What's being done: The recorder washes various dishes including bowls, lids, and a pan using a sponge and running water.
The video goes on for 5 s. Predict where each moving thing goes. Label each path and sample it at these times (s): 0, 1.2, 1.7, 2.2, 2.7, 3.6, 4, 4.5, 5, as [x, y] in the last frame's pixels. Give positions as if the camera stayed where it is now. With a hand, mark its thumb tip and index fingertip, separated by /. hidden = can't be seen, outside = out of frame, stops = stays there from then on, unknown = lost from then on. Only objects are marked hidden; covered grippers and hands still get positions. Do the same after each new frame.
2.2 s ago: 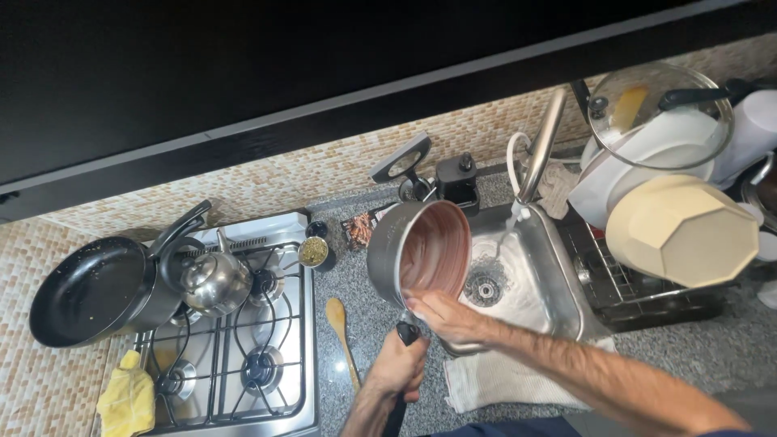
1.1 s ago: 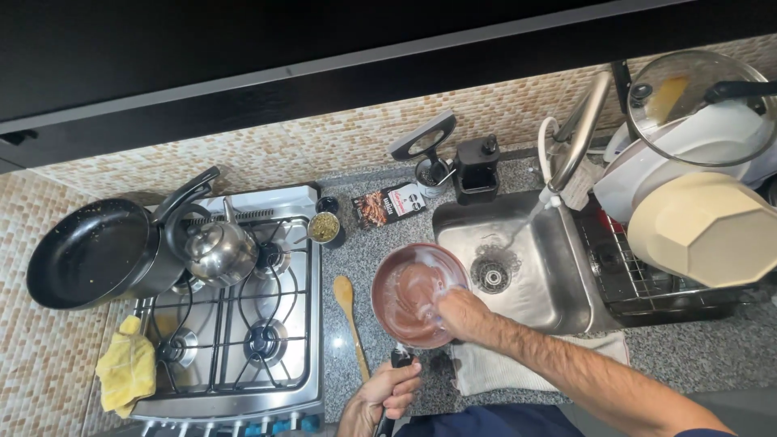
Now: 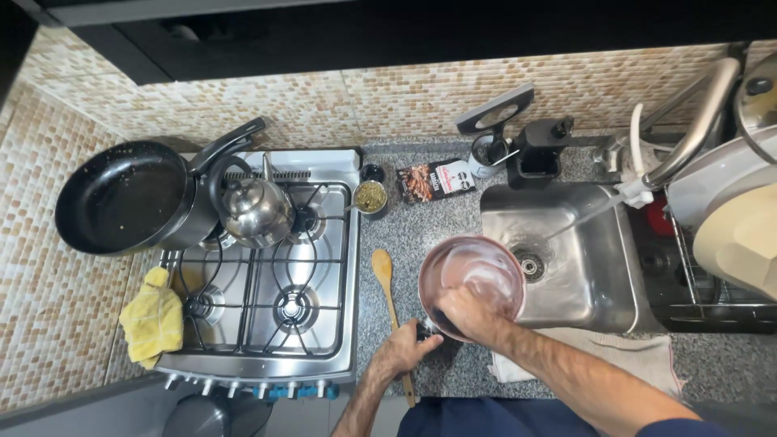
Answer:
saucepan with copper interior and black handle: [471, 286] [572, 232] [584, 240] [587, 252] [556, 237] [558, 237] [562, 251] [562, 253] [555, 261]
left hand: [440, 338]/[417, 328] [555, 284]/[540, 288] [560, 292]/[542, 285] [551, 300]/[530, 286] [546, 291]/[534, 296] [564, 344]/[549, 330] [534, 358]/[527, 342] [526, 357]/[519, 341] [525, 358]/[519, 342]
right hand: [449, 310]/[445, 308] [557, 187]/[546, 200] [551, 216]/[554, 224] [567, 226]/[565, 232] [574, 254]/[568, 247] [579, 282]/[572, 288] [588, 293]/[579, 300] [587, 294]/[579, 304] [584, 298]/[578, 311]

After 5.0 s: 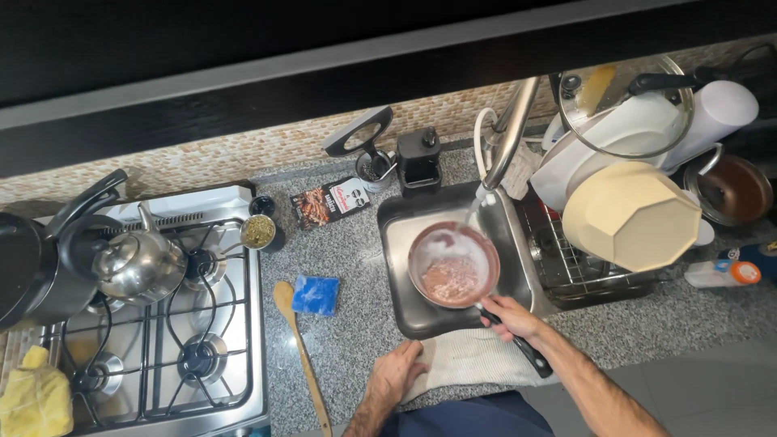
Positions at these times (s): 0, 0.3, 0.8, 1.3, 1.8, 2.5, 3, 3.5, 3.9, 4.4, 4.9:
saucepan with copper interior and black handle: [453, 265] [461, 256] [473, 240] [466, 244] [450, 230] [480, 243] [451, 243] [458, 251] [456, 246] [461, 253] [467, 248]
right hand: [481, 296]/[479, 309] [489, 288]/[487, 295] [501, 269]/[514, 260] [500, 270]/[512, 255] [496, 256]/[503, 237] [521, 285]/[531, 263] [487, 287]/[487, 277] [492, 298]/[485, 286] [487, 295]/[484, 286] [491, 305]/[484, 297] [494, 301]/[488, 291]

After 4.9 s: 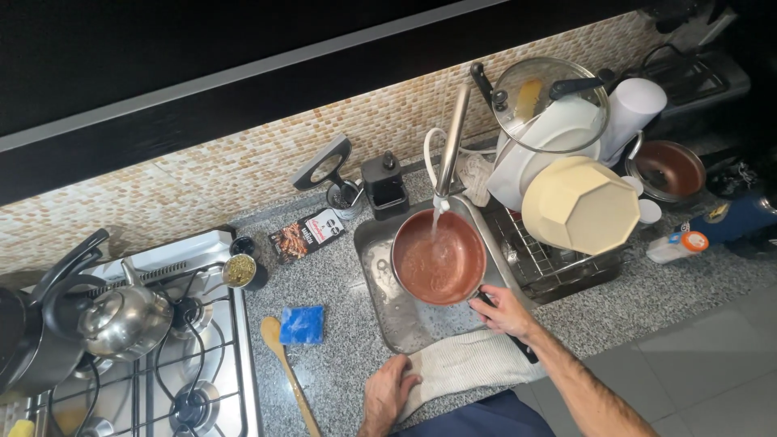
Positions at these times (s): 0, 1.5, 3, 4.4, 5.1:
saucepan with copper interior and black handle: [438, 257] [423, 261] [431, 251] [483, 262] [525, 247]
left hand: [419, 379]/[407, 368] [422, 378]/[408, 367] [412, 337]/[403, 335] [506, 314]/[538, 238] [523, 283]/[499, 226]
right hand: [471, 303]/[465, 295] [461, 307]/[455, 303] [467, 270]/[448, 294] [526, 282]/[536, 286] [552, 217]/[643, 158]

